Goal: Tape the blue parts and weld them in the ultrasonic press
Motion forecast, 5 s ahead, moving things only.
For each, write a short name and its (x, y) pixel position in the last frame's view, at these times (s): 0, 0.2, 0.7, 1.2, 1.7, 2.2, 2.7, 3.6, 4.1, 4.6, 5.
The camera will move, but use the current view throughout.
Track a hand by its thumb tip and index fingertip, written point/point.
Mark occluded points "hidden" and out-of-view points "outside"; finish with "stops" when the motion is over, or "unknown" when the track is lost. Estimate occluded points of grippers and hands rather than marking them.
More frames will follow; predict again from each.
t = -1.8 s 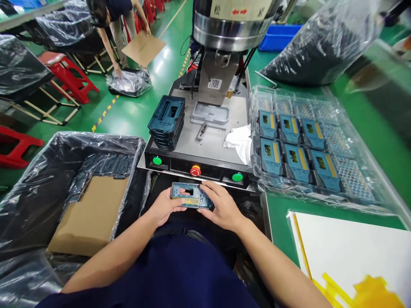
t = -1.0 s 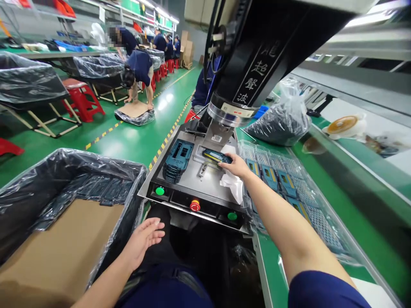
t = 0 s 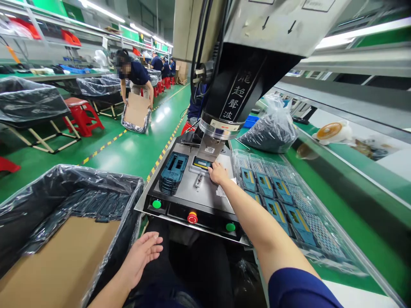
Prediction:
blue plastic housing: (203, 163) (206, 165) (208, 166) (208, 166) (208, 166) (208, 166) (208, 167) (204, 162) (205, 184) (192, 245) (193, 254)
left hand: (159, 234)/(158, 234) (161, 233)/(158, 229) (169, 229)/(165, 212) (168, 227)/(165, 215) (139, 218)/(130, 209) (134, 225)/(126, 213) (133, 226)/(126, 213) (133, 226)/(127, 212) (135, 224)/(128, 212) (183, 245)/(182, 236) (185, 243)/(183, 244)
right hand: (209, 168)/(210, 166) (209, 175)/(210, 171) (222, 226)/(219, 233) (223, 230)/(219, 231) (224, 230)/(220, 229) (221, 191)/(219, 191) (211, 173)/(214, 169) (208, 167)/(208, 168) (214, 195)/(211, 193) (201, 239)/(202, 250) (196, 248)/(194, 252)

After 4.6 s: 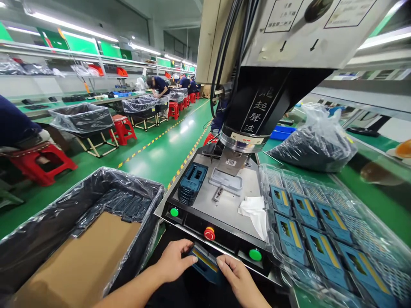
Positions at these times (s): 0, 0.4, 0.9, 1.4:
blue plastic housing: (205, 264) (206, 274) (206, 274) (203, 262)
left hand: (196, 262)/(196, 252) (199, 261)/(197, 261) (199, 259)/(196, 263) (210, 271)/(195, 237)
right hand: (217, 259)/(218, 273) (211, 268)/(209, 273) (210, 270)/(208, 270) (213, 266)/(205, 256)

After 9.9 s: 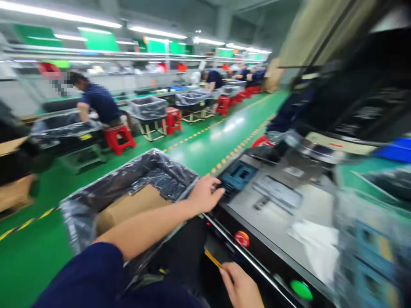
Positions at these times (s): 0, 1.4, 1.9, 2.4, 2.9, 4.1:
blue plastic housing: (238, 175) (206, 249) (226, 260) (224, 253) (222, 254) (280, 189)
yellow tape strip: (213, 259) (226, 248) (223, 250) (217, 252) (216, 252) (279, 193)
left hand: (224, 190)/(221, 184) (203, 238)/(205, 233) (218, 242)/(224, 246) (220, 255)/(223, 247) (219, 255)/(221, 245) (180, 212)/(177, 209)
right hand: (223, 271)/(221, 274) (237, 256)/(230, 254) (231, 269)/(225, 254) (219, 273)/(215, 257) (217, 274)/(226, 249) (283, 200)/(285, 193)

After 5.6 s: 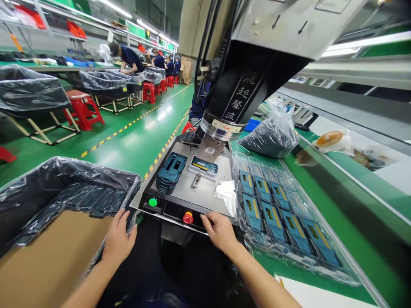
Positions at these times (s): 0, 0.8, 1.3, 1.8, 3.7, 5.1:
blue plastic housing: (204, 164) (204, 164) (204, 164) (206, 166) (179, 247) (185, 254)
yellow tape strip: (203, 167) (203, 167) hidden hidden hidden (188, 244)
left hand: (133, 224)/(129, 211) (143, 214)/(137, 202) (125, 220)/(120, 219) (126, 220)/(122, 219) (175, 248)/(174, 239) (176, 231)/(174, 236)
right hand: (204, 214)/(204, 221) (210, 229)/(211, 239) (212, 209)/(213, 215) (209, 171)/(214, 168) (182, 248)/(180, 246) (193, 229)/(182, 243)

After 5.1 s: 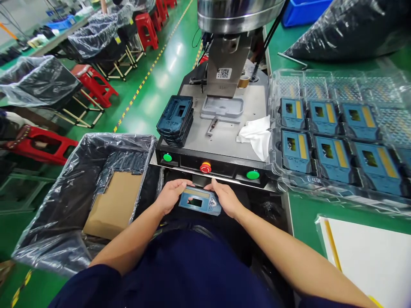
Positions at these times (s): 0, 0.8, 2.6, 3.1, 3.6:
blue plastic housing: (200, 201) (198, 200) outside outside outside
yellow tape strip: (197, 193) (195, 194) outside outside outside
left hand: (190, 181)/(193, 185) (196, 195)/(192, 184) unknown
right hand: (212, 178)/(203, 190) (209, 182)/(202, 192) (399, 123)/outside (403, 128)/outside (267, 175)/(272, 159)

